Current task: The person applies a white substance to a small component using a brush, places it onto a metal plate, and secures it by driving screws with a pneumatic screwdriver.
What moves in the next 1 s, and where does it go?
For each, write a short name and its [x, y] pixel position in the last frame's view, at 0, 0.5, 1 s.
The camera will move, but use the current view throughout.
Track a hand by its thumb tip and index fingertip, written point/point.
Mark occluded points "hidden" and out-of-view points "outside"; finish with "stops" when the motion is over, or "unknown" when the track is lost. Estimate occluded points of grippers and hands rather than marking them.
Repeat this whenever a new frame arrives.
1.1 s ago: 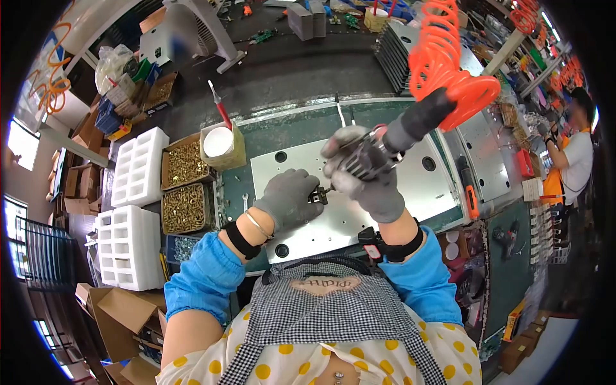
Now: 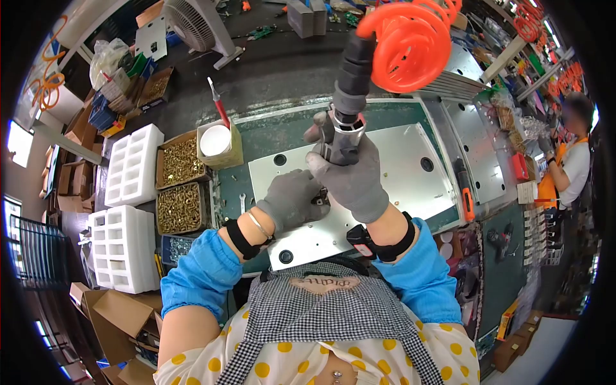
pneumatic screwdriver: [347, 123] [351, 118] [395, 150]
left hand: [323, 208]/[314, 197] [321, 211]/[313, 198] [313, 218]/[325, 195]
right hand: [315, 156]/[319, 121] [315, 151]/[322, 119] [341, 171]/[356, 132]

